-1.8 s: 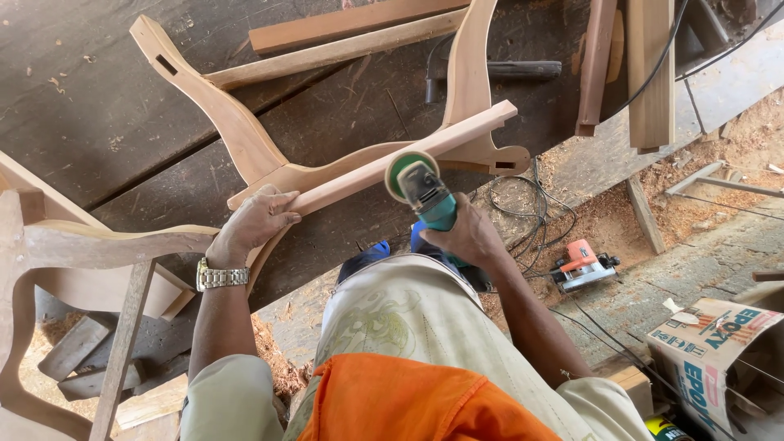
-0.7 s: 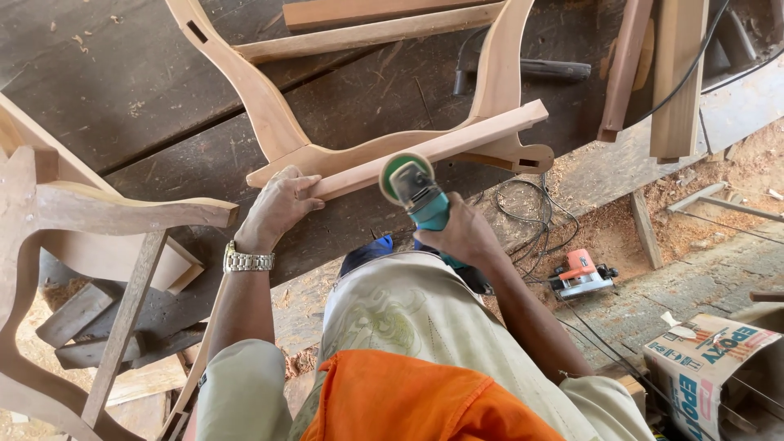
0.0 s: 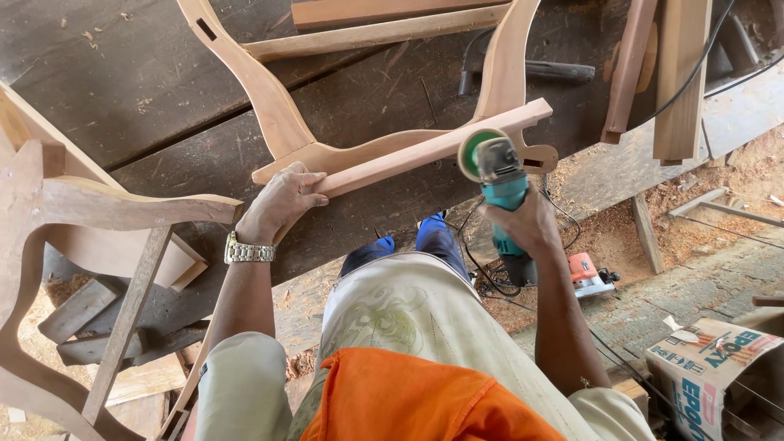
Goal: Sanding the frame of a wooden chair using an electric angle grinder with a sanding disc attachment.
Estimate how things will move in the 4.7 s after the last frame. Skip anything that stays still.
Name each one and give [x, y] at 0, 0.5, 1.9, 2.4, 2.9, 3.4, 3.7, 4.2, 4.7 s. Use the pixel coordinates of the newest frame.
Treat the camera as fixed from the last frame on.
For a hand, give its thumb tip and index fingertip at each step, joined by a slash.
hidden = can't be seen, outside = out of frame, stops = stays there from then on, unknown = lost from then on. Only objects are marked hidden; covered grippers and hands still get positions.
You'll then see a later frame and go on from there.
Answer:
teal angle grinder with sanding disc: [506, 194] [440, 203] [481, 197] [498, 192] [447, 198] [533, 181] [517, 186] [503, 189] [526, 189]
right hand: [484, 212]/[508, 194] [428, 230]/[455, 200] [462, 219]/[480, 204] [478, 207]/[493, 195] [434, 225]/[458, 201] [510, 194]/[524, 185] [496, 200]/[514, 189] [484, 207]/[500, 188] [504, 206]/[520, 192]

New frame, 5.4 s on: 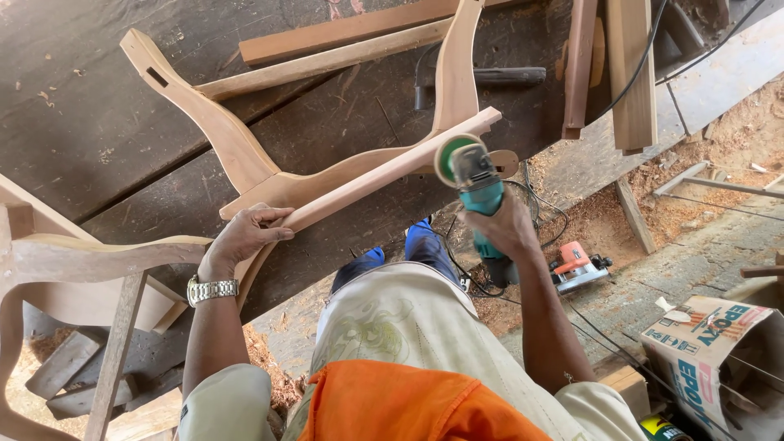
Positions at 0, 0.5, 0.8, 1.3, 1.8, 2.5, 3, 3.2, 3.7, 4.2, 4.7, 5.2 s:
teal angle grinder with sanding disc: [481, 198] [492, 193] [432, 218] [481, 199] [542, 211] [527, 214] [508, 216] [508, 217] [526, 221] [550, 219] [594, 203] [626, 204]
straight pale wooden rail with tenon ends: [385, 173] [385, 174] [382, 174] [381, 176] [386, 174] [386, 164] [384, 167] [391, 173] [412, 166] [378, 138] [383, 183] [453, 184]
left hand: [295, 237]/[293, 212] [294, 237]/[292, 212] [294, 239]/[292, 214] [294, 240]/[291, 216] [295, 224]/[299, 219] [285, 202]/[296, 200] [298, 223]/[296, 209] [312, 236]/[299, 218] [371, 243]/[352, 223] [381, 172]/[387, 179] [420, 188]/[414, 180] [469, 182]/[474, 183]
right hand: [463, 217]/[480, 198] [472, 212]/[494, 191] [422, 247]/[446, 217] [462, 217]/[478, 203] [524, 217]/[534, 206] [507, 223]/[517, 213] [486, 228]/[499, 211] [486, 228]/[499, 216] [502, 229]/[514, 216] [528, 229]/[538, 216] [570, 209]/[581, 193] [607, 213]/[611, 190]

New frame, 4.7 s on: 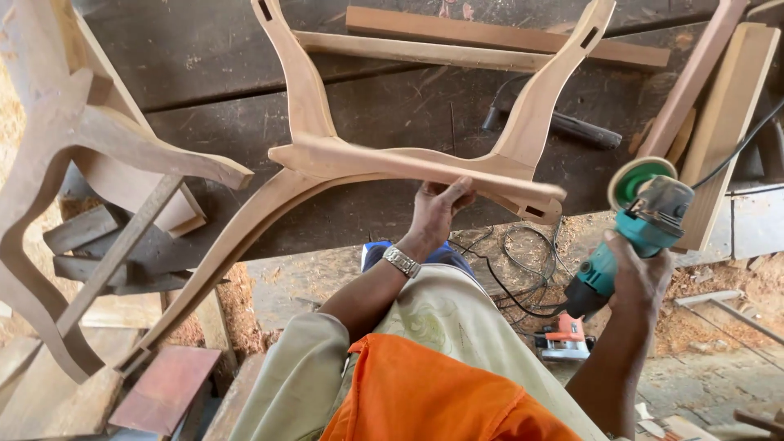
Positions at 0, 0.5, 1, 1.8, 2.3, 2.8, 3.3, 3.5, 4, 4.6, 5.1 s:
teal angle grinder with sanding disc: [637, 235] [671, 243] [640, 241] [422, 223] [414, 218] [413, 219] [456, 221] [479, 224] [548, 230] [630, 233] [599, 233]
straight pale wooden rail with tenon ends: [429, 167] [496, 186] [492, 198] [455, 174] [453, 175] [451, 175] [464, 178] [461, 179] [465, 175] [473, 172] [479, 166]
left hand: [464, 181]/[459, 173] [513, 187]/[516, 191] [453, 221]/[450, 217] [355, 182]/[355, 169] [356, 181]/[355, 170] [352, 179]/[352, 171] [349, 184]/[353, 173] [346, 185]/[351, 175] [340, 183]/[345, 173] [342, 181]/[349, 170] [355, 180]/[353, 167]
right hand: [611, 234]/[626, 223] [648, 247]/[658, 226] [615, 251]/[629, 228] [401, 242]/[430, 218] [392, 236]/[422, 213] [392, 238]/[424, 214] [432, 238]/[460, 220] [454, 240]/[479, 226] [522, 241]/[547, 230] [601, 237]/[616, 228] [575, 242]/[587, 228]

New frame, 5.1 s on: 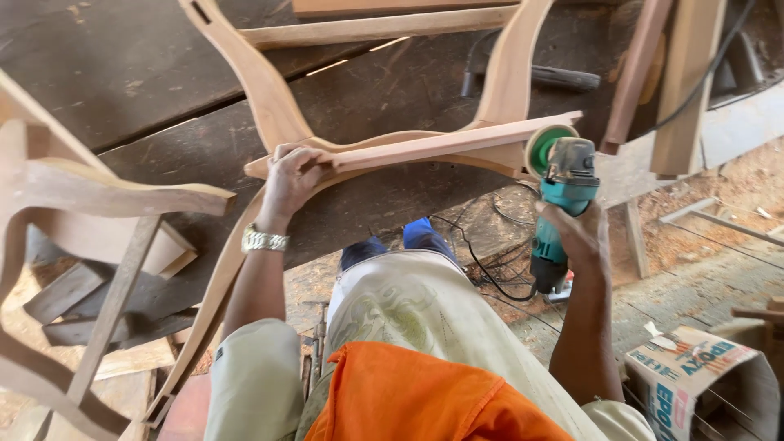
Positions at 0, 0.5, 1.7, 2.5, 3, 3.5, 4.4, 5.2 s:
teal angle grinder with sanding disc: [565, 196] [417, 189] [409, 185] [410, 184] [408, 183] [416, 184] [410, 182] [402, 181]
left hand: [322, 169]/[319, 156] [342, 160]/[340, 152] stops
right hand: [544, 207]/[553, 193] [401, 211]/[424, 187] [392, 208]/[414, 186] [393, 207]/[415, 187] [389, 207]/[413, 184] [397, 207]/[421, 183] [391, 204]/[415, 180] [385, 203]/[407, 178]

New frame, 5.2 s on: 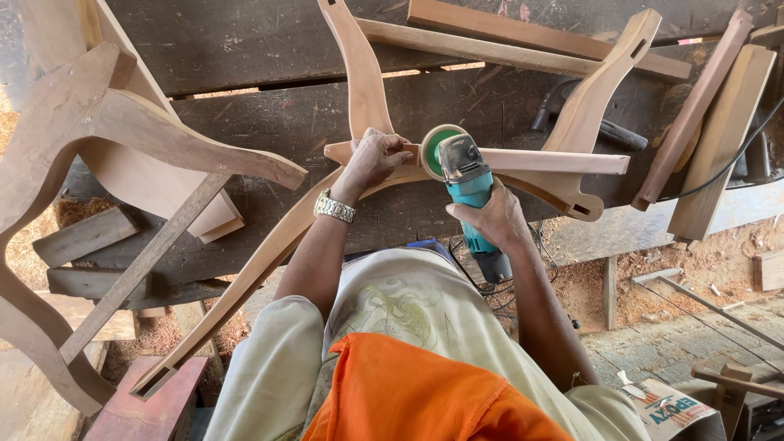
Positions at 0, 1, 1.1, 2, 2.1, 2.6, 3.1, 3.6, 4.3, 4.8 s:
teal angle grinder with sanding disc: [469, 191] [461, 193] [462, 192] [469, 197] [479, 199] [506, 204] [456, 189] [472, 193] [462, 191] [467, 195]
right hand: [451, 209]/[471, 188] [443, 212]/[466, 190] [444, 212]/[466, 191] [450, 215]/[471, 197] [460, 216]/[479, 199] [483, 216]/[501, 204] [439, 207]/[461, 189] [452, 210]/[475, 194] [444, 208]/[465, 191] [446, 212]/[468, 194]

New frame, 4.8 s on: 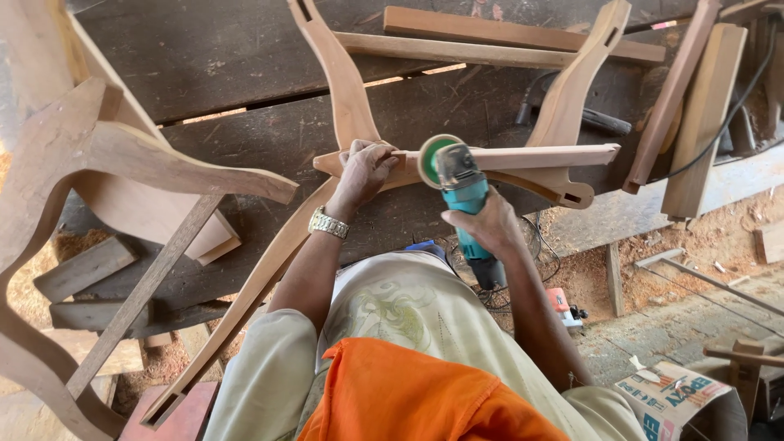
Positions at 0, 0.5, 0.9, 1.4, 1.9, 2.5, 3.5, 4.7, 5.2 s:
teal angle grinder with sanding disc: [466, 200] [484, 203] [557, 214] [631, 250] [659, 254] [631, 244] [544, 233] [618, 228] [603, 223]
straight pale wooden rail with tenon ends: [505, 157] [505, 156] [490, 158] [479, 158] [464, 11] [463, 154] [485, 151] [466, 161] [461, 165]
left hand: [398, 161]/[399, 154] [395, 160]/[396, 154] [379, 163]/[380, 155] [420, 151]/[417, 125] [528, 15]/outside [422, 175]/[421, 194] [377, 187]/[367, 154] [476, 177]/[485, 155] [474, 180]/[484, 157]
right hand: [446, 217]/[466, 198] [465, 220]/[485, 204] [537, 223]/[550, 212] [609, 249]/[618, 243] [638, 255]/[646, 249] [610, 243]/[619, 236] [521, 244]/[531, 232] [598, 234]/[605, 224] [583, 232]/[602, 219]

